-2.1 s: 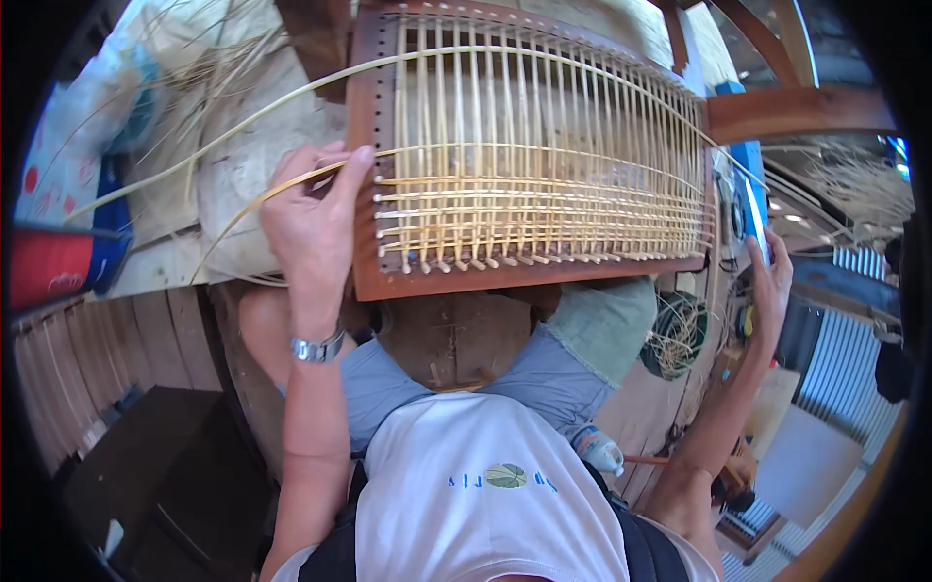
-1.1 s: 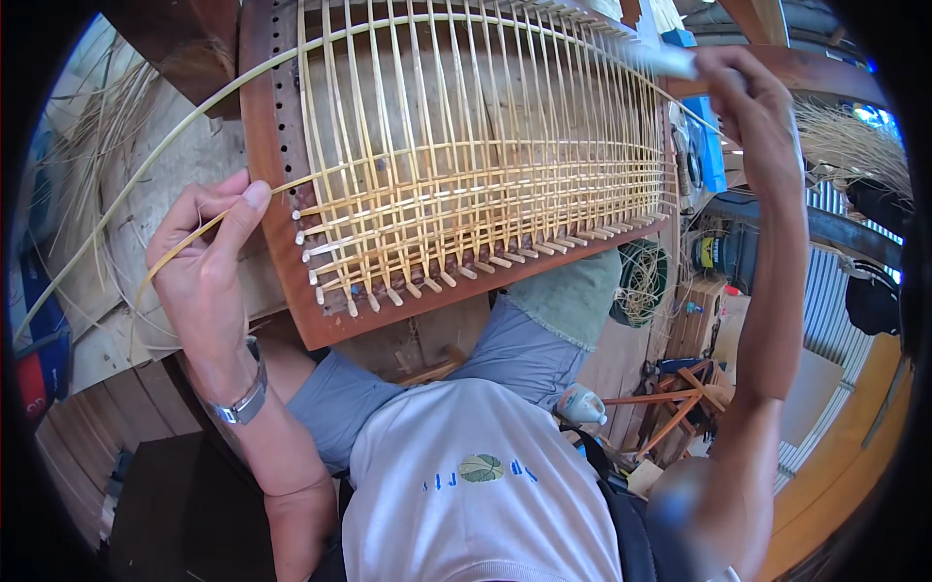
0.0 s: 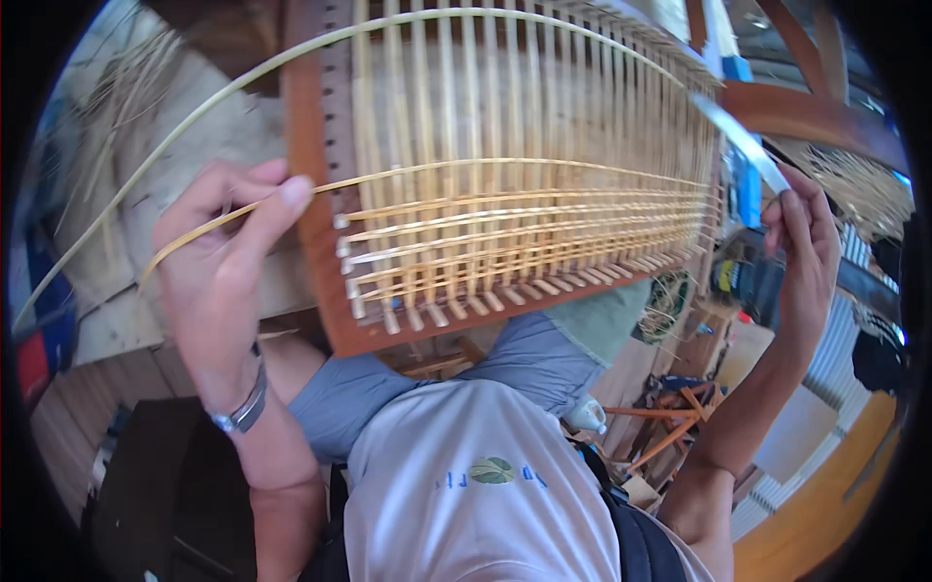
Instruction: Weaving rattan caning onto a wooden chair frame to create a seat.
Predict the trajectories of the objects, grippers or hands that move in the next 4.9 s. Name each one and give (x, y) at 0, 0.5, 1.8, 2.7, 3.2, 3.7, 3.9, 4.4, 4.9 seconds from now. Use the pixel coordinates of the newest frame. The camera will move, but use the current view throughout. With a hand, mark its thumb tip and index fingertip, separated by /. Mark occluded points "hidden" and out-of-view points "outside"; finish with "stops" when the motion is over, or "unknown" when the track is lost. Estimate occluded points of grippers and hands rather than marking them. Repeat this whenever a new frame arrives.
flat metal blade: (743, 141) (594, 82) (697, 163) (734, 176) (734, 191) (736, 180) (748, 185) (752, 194) (561, 175)
left hand: (291, 193)/(278, 213) (302, 201)/(287, 216) (291, 199)/(277, 217) (288, 200)/(279, 215) (284, 197)/(273, 223) (281, 198)/(269, 220) (280, 199)/(271, 218) (293, 204)/(277, 224) (311, 208)/(297, 224)
right hand: (788, 187)/(772, 165) (700, 106)/(666, 87) (763, 162)/(751, 158) (766, 193)/(758, 187) (769, 199)/(761, 195) (774, 192)/(766, 190) (778, 200)/(772, 197) (784, 205)/(777, 200) (689, 183)/(670, 168)

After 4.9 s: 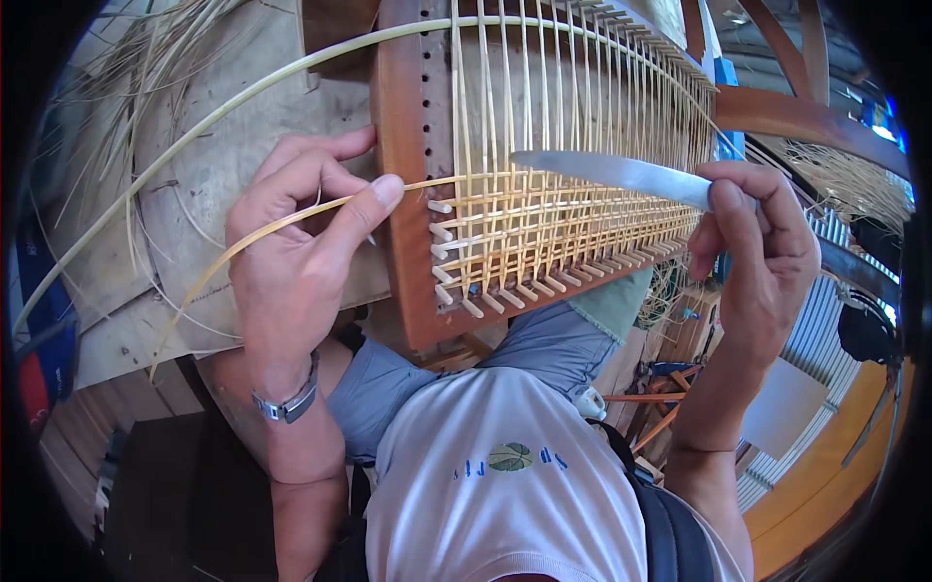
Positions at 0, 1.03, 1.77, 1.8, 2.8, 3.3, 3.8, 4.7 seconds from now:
flat metal blade: (626, 172) (627, 152) (629, 172) (635, 171) (679, 169) (691, 173) (714, 172) (707, 174)
thin golden rattan strand: (328, 205) (324, 200) (329, 198) (329, 199) (312, 202) (310, 203) stops
left hand: (389, 192)/(368, 209) (380, 186)/(366, 203) (381, 189)/(362, 207) (379, 188)/(361, 205) (367, 180)/(346, 208) (366, 184)/(345, 213) (359, 182)/(341, 208) (357, 179)/(341, 205)
right hand: (727, 182)/(710, 170) (729, 158)/(708, 140) (706, 175)/(689, 169) (715, 169)/(697, 161) (744, 169)/(730, 161) (749, 177)/(736, 167) (754, 180)/(742, 174) (755, 183)/(743, 174)

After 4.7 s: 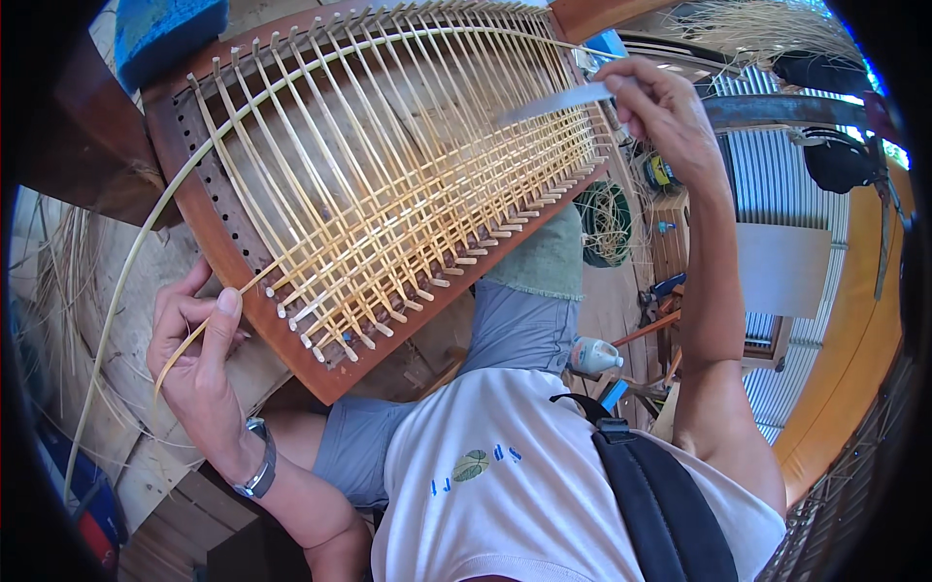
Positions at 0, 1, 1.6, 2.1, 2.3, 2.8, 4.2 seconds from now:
flat metal blade: (559, 100) (601, 98) (619, 99) (605, 99) (610, 99) (468, 119) (472, 135)
right hand: (614, 80)/(600, 78) (643, 89)/(634, 88) (658, 92)/(649, 90) (653, 89)/(644, 87) (659, 90)/(650, 88) (566, 84)/(550, 82) (563, 73)/(546, 73)

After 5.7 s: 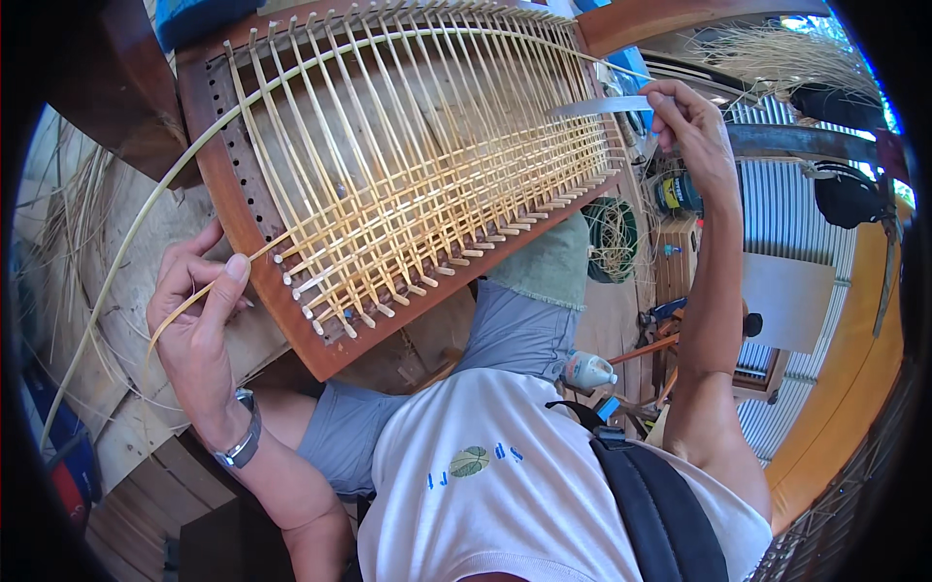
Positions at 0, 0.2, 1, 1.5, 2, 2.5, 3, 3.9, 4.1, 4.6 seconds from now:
flat metal blade: (604, 105) (621, 103) (169, 233) (170, 268) stops
thin golden rattan strand: (202, 291) (197, 285) (150, 457) (130, 376) outside (506, 424) (536, 397) (437, 515) (499, 407) (479, 387)
left hand: (234, 262)/(229, 286) (230, 255)/(227, 282) (146, 480)/(149, 449) (75, 372)/(68, 369) outside (457, 468)/(448, 460) (466, 476)/(452, 455) (404, 543)/(394, 514) (491, 427)/(490, 415) (411, 501)/(409, 496)
right hand: (649, 96)/(637, 97) (662, 101)/(652, 100) (193, 236)/(173, 213) (288, 406)/(260, 382) (433, 459)/(396, 449) (556, 385)/(529, 373) (598, 329)/(577, 323) (530, 341)/(513, 340) (513, 393)/(491, 387) (546, 285)/(523, 268)

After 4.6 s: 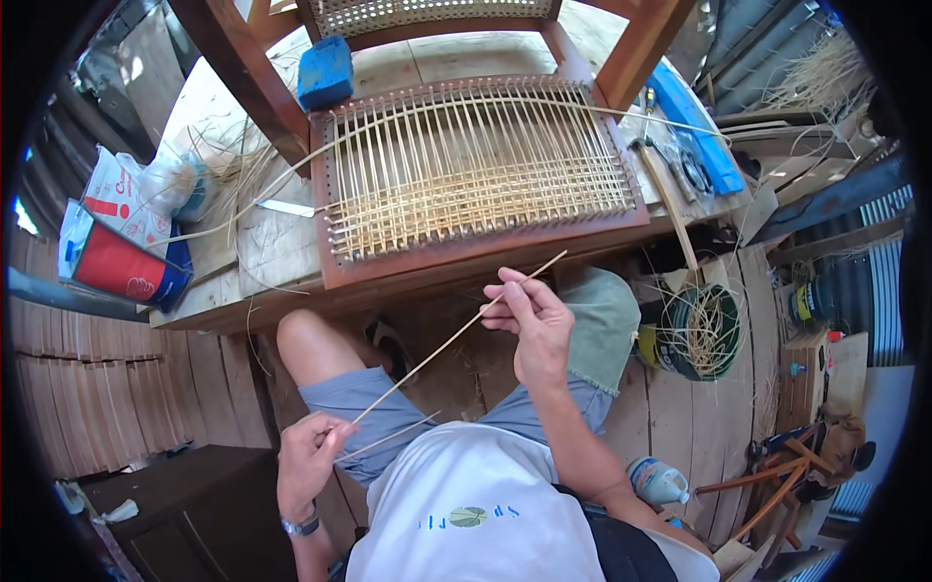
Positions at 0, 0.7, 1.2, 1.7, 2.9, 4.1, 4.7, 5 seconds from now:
thin golden rattan strand: (434, 354) (444, 320) (514, 318) (485, 322) (426, 295) (434, 332) (235, 292) (307, 214)
long thick pale rattan rod: (345, 137) (345, 137) (351, 135) (340, 149) (313, 172) (302, 178) (333, 163) (330, 164)
left hand: (345, 427)/(350, 430) (270, 246)/(266, 233) (302, 164)/(294, 170) (222, 204)/(215, 210) (291, 185)/(292, 186) (295, 184)/(299, 178) (294, 187)/(292, 191) (291, 192)/(290, 198)
right hand: (515, 284)/(503, 270) (491, 236)/(475, 230) (529, 220)/(518, 215) (464, 205)/(456, 193) (324, 178)/(335, 174) (313, 183)/(318, 180) (459, 155)/(457, 149) (607, 115)/(605, 103)

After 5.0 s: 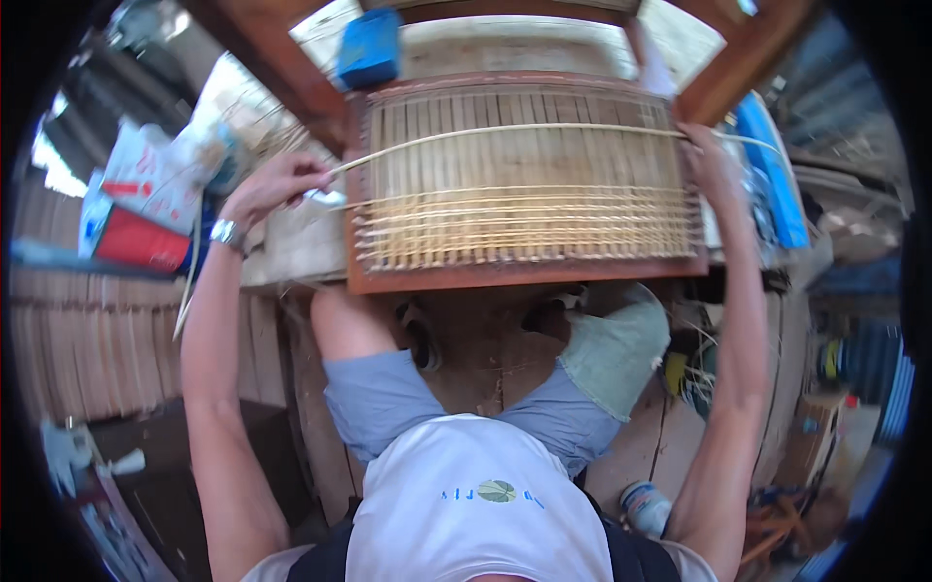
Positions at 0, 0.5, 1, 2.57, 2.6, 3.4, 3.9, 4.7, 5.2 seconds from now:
thin golden rattan strand: (344, 205) (347, 181) (343, 191) (335, 180) (335, 179) (351, 182) (689, 173) stops
long thick pale rattan rod: (371, 156) (382, 160) (415, 154) (471, 148) (472, 147) (476, 147) (559, 144) stops
left hand: (328, 181)/(327, 185) (338, 196)/(337, 190) (322, 207)/(319, 201) (305, 188)/(309, 172) (306, 188)/(309, 173) (330, 185)/(321, 195) (465, 138)/(468, 125) (684, 168)/(679, 160) (682, 172)/(678, 164)
right hand: (687, 142)/(687, 128) (734, 167)/(740, 167) (719, 167)/(726, 171) (704, 159)/(702, 149) (698, 160)/(697, 150) (695, 167)/(698, 168) (708, 175)/(708, 182) (693, 187)/(695, 190) (703, 179)/(705, 183)

